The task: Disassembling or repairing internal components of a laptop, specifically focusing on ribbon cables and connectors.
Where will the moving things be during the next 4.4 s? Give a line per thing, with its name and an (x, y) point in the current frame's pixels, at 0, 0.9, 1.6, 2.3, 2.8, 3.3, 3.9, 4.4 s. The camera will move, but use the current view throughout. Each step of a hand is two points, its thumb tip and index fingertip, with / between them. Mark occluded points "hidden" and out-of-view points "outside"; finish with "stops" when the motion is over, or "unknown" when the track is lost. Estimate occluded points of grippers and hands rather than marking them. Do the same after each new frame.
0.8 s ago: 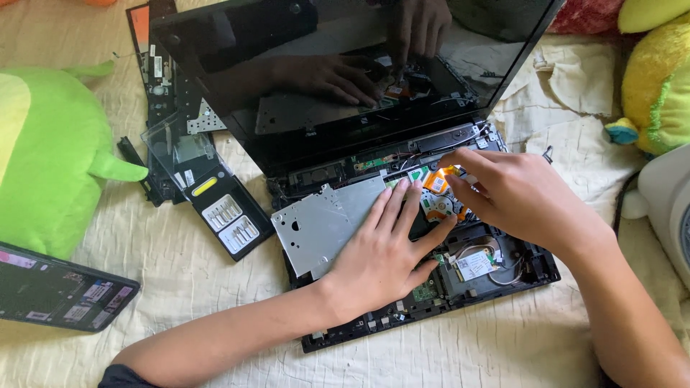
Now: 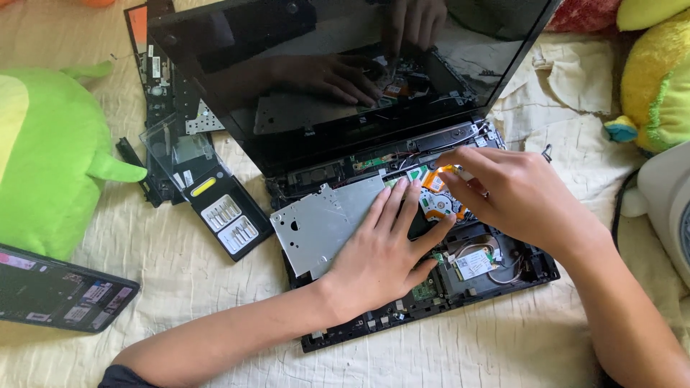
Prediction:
right hand: (445, 180)/(442, 168) (436, 182)/(443, 182) (435, 182)/(437, 176) (435, 190)/(422, 172) (442, 186)/(426, 163) (439, 184)/(422, 162) (437, 189)/(422, 170) (435, 186)/(423, 171)

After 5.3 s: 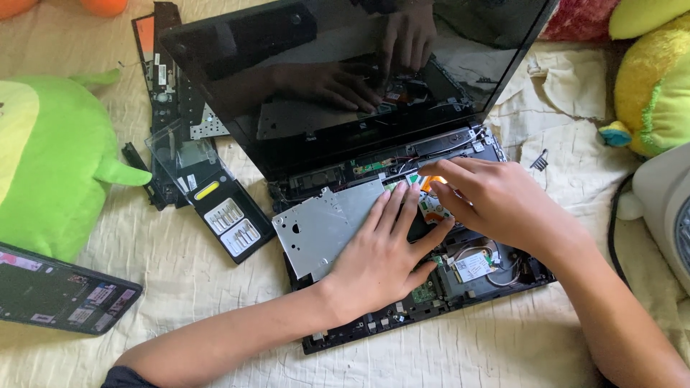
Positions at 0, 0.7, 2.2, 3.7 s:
small silver precision screwdriver: hidden (448, 160) (437, 162) (423, 159)
right hand: (434, 190)/(425, 176) (441, 168)/(437, 152) (438, 170)/(437, 155) (439, 169)/(432, 159)

